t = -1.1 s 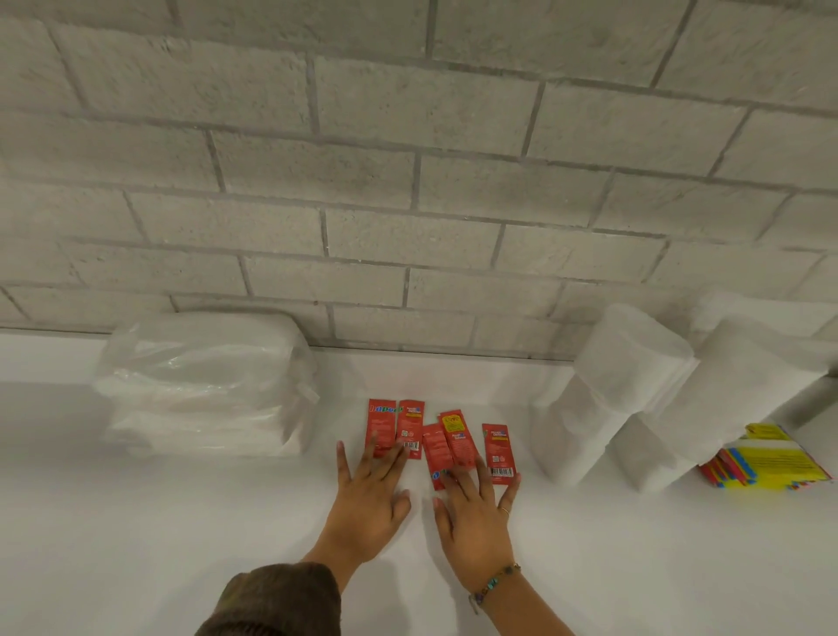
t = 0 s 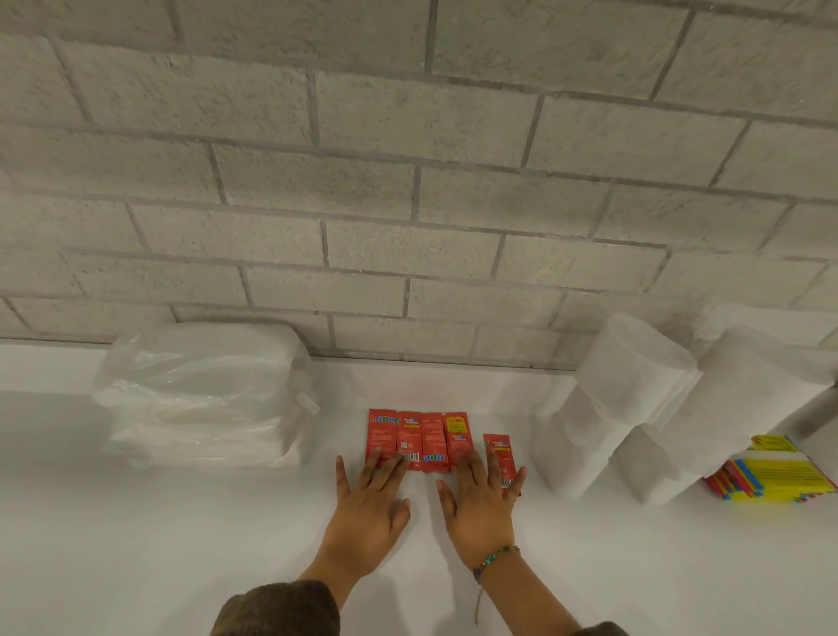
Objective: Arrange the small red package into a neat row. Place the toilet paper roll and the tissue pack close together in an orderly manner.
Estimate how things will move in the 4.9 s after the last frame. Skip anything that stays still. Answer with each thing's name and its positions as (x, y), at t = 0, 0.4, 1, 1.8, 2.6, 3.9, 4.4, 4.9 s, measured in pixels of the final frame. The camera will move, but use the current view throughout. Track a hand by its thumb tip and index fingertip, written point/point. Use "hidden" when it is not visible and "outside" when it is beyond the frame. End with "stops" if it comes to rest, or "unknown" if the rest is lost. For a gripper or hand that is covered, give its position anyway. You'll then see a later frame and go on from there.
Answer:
small red packet: (500, 459) (499, 457) (478, 438) stops
tall white tissue stack: (608, 407) (608, 407) (608, 407) (608, 407) (603, 405) (624, 406) (637, 405) (652, 404)
tall white tissue stack: (716, 417) (716, 417) (716, 417) (716, 417) (711, 410) (667, 404) (681, 405) (698, 407)
left hand: (401, 493)/(394, 466) (401, 497)/(395, 470) (398, 493)/(392, 468) (544, 466)/(522, 456) (558, 386)/(599, 424) (592, 355)/(596, 361) unknown
right hand: (446, 470)/(457, 472) (479, 483)/(491, 496) (475, 467)/(484, 472) (768, 509)/(742, 490) (740, 403)/(683, 415) (704, 372)/(659, 381) unknown

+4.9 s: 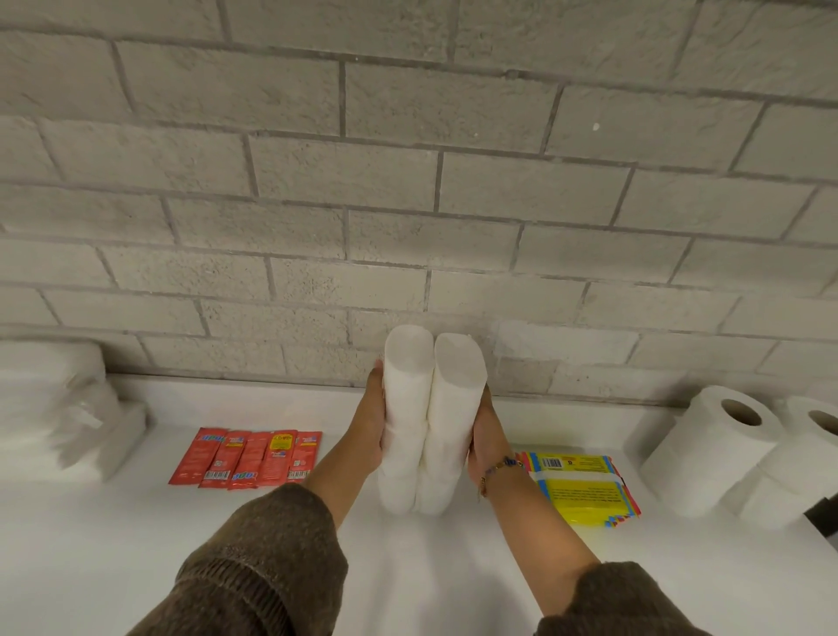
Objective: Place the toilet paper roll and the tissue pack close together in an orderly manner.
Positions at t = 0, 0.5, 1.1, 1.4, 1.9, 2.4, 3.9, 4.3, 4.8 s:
yellow tissue pack: (581, 485) (581, 485) (581, 485) (581, 485) (582, 491) (566, 472) (590, 473) stops
white toilet paper roll stack: (790, 462) (790, 462) (790, 462) (790, 462) (790, 462) (790, 462) (790, 462) (770, 458) (749, 456)
left hand: (387, 358)/(416, 382) (390, 373)/(419, 391) (380, 508)/(378, 504) (483, 561)/(466, 538) (559, 534)/(517, 475) (531, 502)/(526, 490) (687, 411)/(661, 430) (705, 407)/(716, 429) (686, 404)/(702, 424)
right hand: (474, 376)/(439, 385) (472, 380)/(429, 384) (556, 494)/(545, 495) (627, 572)/(636, 547) (622, 530)/(610, 469) (596, 486)/(593, 442) outside/(801, 445) (832, 431)/(759, 428) (798, 428)/(738, 428)

